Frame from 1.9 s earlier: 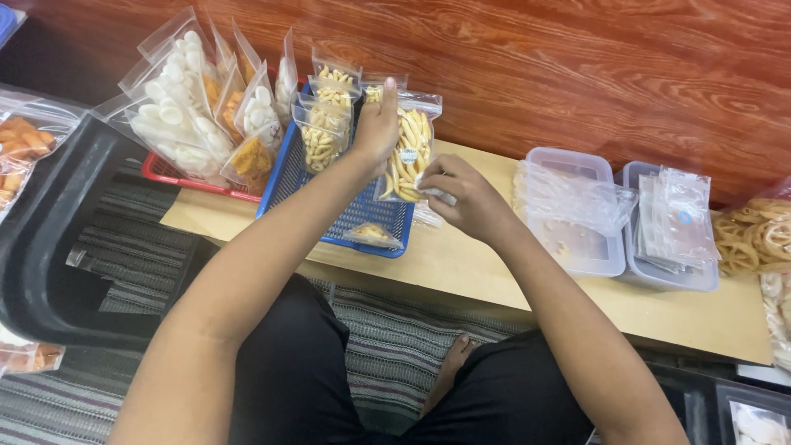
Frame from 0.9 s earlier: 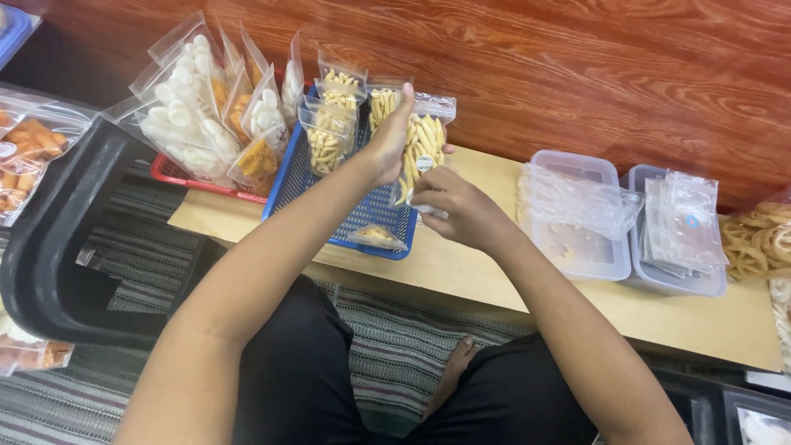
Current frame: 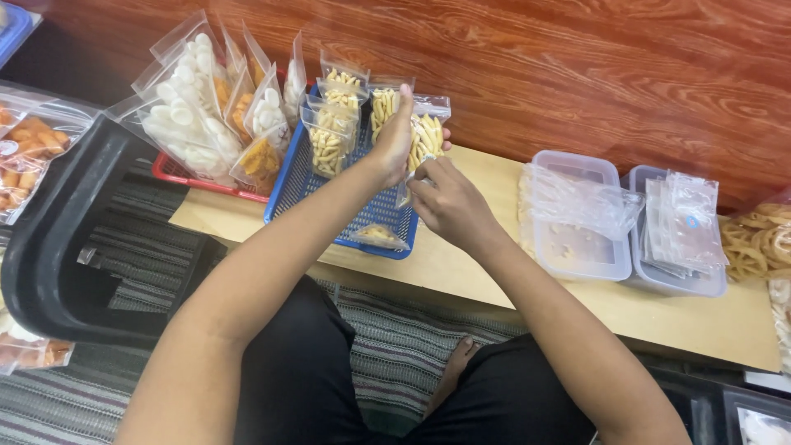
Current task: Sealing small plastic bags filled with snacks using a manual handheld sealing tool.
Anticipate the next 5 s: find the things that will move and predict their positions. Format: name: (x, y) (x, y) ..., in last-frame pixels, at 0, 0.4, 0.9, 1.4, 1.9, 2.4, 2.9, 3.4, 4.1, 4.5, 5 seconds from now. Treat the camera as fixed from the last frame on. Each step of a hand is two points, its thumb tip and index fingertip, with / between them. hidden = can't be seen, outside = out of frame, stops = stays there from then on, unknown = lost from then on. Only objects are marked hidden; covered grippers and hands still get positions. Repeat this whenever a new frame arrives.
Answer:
clear zip bag of yellow snack sticks: (424, 146) (428, 147) (429, 148) (429, 147) (429, 150) (432, 155) (435, 152) (430, 178) stops
crumpled white tissue: hidden hidden hidden (418, 185) (414, 196) (422, 184) (430, 172) (438, 159) (459, 146) (458, 148) (466, 147)
left hand: (401, 86)/(433, 115) (405, 90)/(438, 122) (409, 89)/(434, 123) (408, 86)/(432, 119) (412, 96)/(438, 131) (425, 100)/(449, 131) (432, 107)/(451, 140) (429, 105)/(458, 134) (454, 114)/(478, 136) (455, 105)/(480, 133) (446, 104)/(480, 133)
right hand: (414, 191)/(414, 191) (409, 204)/(411, 206) (414, 198)/(412, 199) (420, 189)/(414, 181) (419, 202)/(406, 191) (428, 177)/(422, 174) (422, 187)/(417, 187) (437, 166)/(432, 141) (453, 150)/(455, 136) (448, 149)/(453, 136) (453, 144)/(463, 134)

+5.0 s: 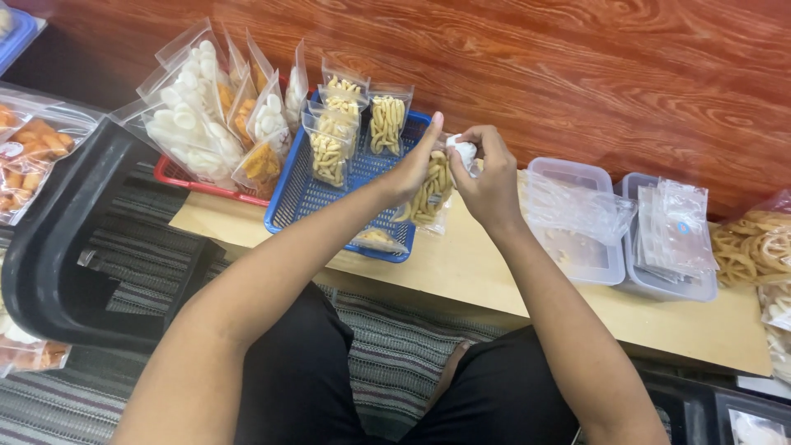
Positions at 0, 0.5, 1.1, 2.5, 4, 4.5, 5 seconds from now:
clear zip bag of yellow snack sticks: (431, 184) (434, 181) (430, 188) (426, 185) (431, 180) (426, 175) (424, 169)
crumpled white tissue: (465, 152) (476, 153) (455, 153) (467, 154) (460, 148) (435, 152) (427, 180)
left hand: (446, 111)/(478, 139) (437, 101)/(469, 131) (454, 106)/(482, 138) (427, 96)/(453, 134) (416, 93)/(449, 128) (396, 97)/(418, 126) (396, 91)/(410, 121)
right hand: (452, 149)/(462, 140) (467, 150)/(475, 140) (441, 153)/(451, 134) (457, 153)/(465, 138) (454, 147)/(449, 137) (437, 167)/(425, 162) (425, 192)/(416, 188)

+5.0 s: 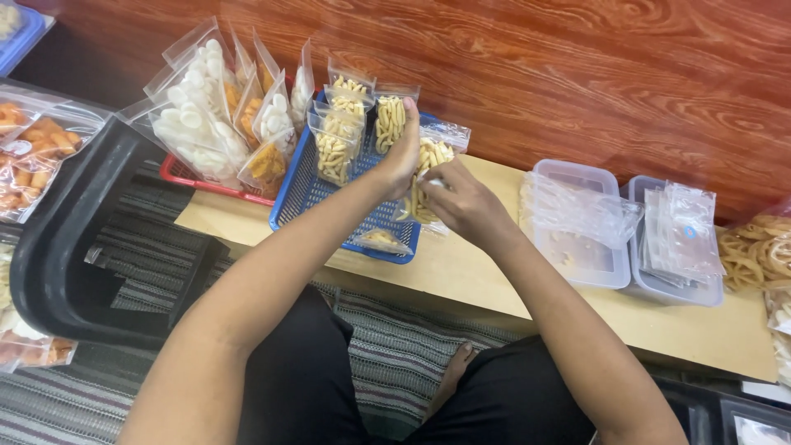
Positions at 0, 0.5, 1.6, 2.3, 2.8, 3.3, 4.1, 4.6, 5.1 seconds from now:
crumpled white tissue: (433, 182) (440, 172) (468, 170) (467, 168) (448, 185) (441, 192) (435, 187) (440, 202) (455, 176)
left hand: (404, 93)/(417, 122) (405, 80)/(415, 113) (429, 95)/(439, 121) (430, 92)/(435, 117) (438, 120)/(434, 127) (425, 122)/(411, 129) (436, 107)/(426, 125) (421, 115)/(410, 127) (432, 117)/(421, 130)
right hand: (430, 194)/(422, 190) (440, 183)/(427, 180) (462, 167)/(454, 158) (466, 165)/(453, 153) (440, 182)/(431, 170) (434, 188)/(422, 182) (432, 191)/(414, 183) (433, 202)/(420, 195) (444, 176)/(436, 165)

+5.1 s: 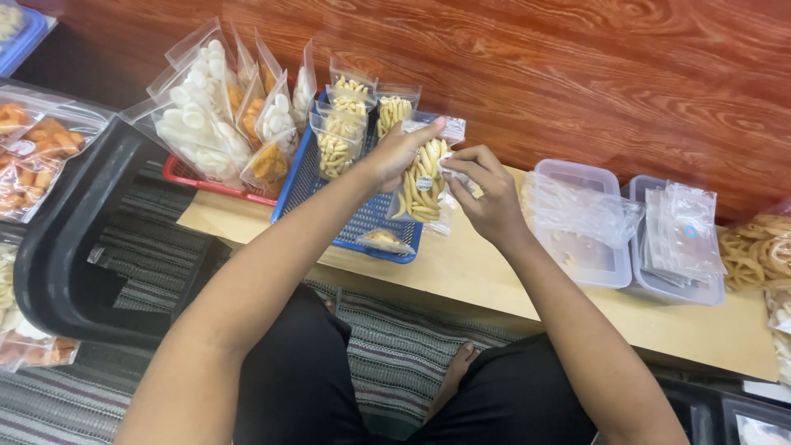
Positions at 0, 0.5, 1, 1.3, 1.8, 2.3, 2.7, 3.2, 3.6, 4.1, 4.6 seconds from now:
clear zip bag of yellow snack sticks: (425, 171) (425, 170) (426, 177) (427, 177) (429, 183) (430, 182) (429, 182) (424, 187) (426, 187) (427, 182) (423, 192)
crumpled white tissue: (459, 176) (453, 182) (471, 169) (477, 165) (468, 161) (475, 154) (479, 149) (459, 156) (459, 155) (472, 157) (464, 160)
left hand: (435, 116)/(423, 130) (437, 121)/(425, 133) (445, 131)/(444, 149) (450, 119)/(454, 159) (450, 127)/(450, 177) (448, 125)/(447, 175) (441, 110)/(450, 154) (458, 102)/(462, 142) (446, 112)/(450, 129) (447, 101)/(446, 127) (467, 118)/(460, 152)
right hand: (447, 175)/(439, 164) (440, 178)/(433, 168) (463, 167)/(458, 156) (474, 163)/(465, 153) (463, 163)/(451, 150) (472, 157)/(465, 141) (474, 154)/(480, 130) (454, 160)/(448, 145) (451, 156)/(448, 142) (463, 159)/(462, 145) (456, 162)/(455, 148)

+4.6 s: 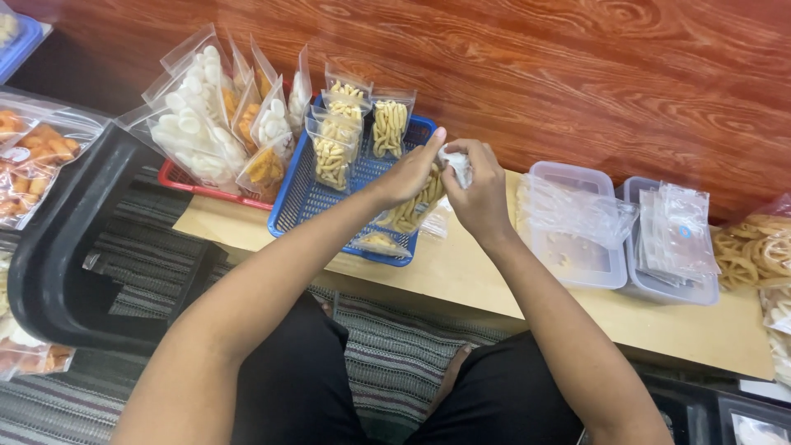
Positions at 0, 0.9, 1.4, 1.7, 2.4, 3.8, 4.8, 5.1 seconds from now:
clear zip bag of yellow snack sticks: (417, 197) (414, 177) (406, 165) (410, 167) (410, 181) (414, 180) (449, 151) (432, 157)
crumpled white tissue: (457, 164) (416, 192) (399, 198) (403, 194) (436, 174) (472, 158) (475, 174) (448, 173)
left hand: (459, 123)/(454, 156) (395, 108)/(404, 125) (376, 89)/(391, 112) (379, 90)/(398, 118) (393, 98)/(402, 124) (409, 101)/(430, 132) (459, 187)/(436, 115) (439, 175)/(449, 129)
right hand: (449, 166)/(448, 153) (415, 197)/(405, 184) (401, 206)/(392, 198) (406, 204)/(396, 197) (433, 178)/(428, 167) (467, 159)/(469, 146) (471, 144)/(476, 150) (456, 151)/(451, 148)

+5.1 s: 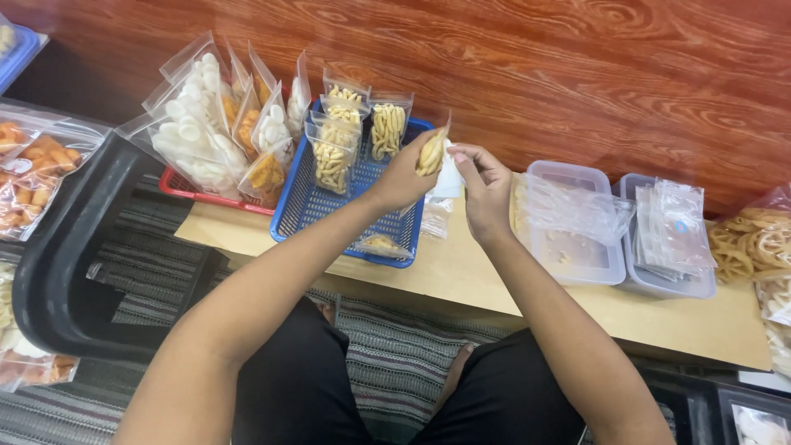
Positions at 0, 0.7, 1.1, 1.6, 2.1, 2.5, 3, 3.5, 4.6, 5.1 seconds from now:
clear zip bag of yellow snack sticks: (431, 158) (429, 178) (430, 175) (419, 190) (419, 186) (418, 185) (417, 185) (414, 180) (416, 167) (417, 161)
crumpled white tissue: (449, 174) (461, 153) (470, 152) (443, 158) (455, 155) (449, 158) (452, 169) (444, 175) (452, 178) (452, 178)
left hand: (439, 176)/(448, 131) (449, 192)/(461, 157) (445, 191)/(450, 159) (449, 192)/(465, 168) (444, 196)/(457, 172) (443, 195)/(456, 172) (432, 203)/(452, 174) (423, 192)/(437, 173) (427, 191)/(418, 158) (426, 184)/(417, 147)
right hand: (456, 152)/(451, 149) (453, 154)/(450, 140) (466, 151)/(461, 143) (435, 160)/(427, 155) (449, 155)/(443, 148) (444, 160)/(435, 154) (438, 166)/(431, 161) (435, 175)/(425, 171) (438, 172)/(432, 168) (439, 176)/(433, 168)

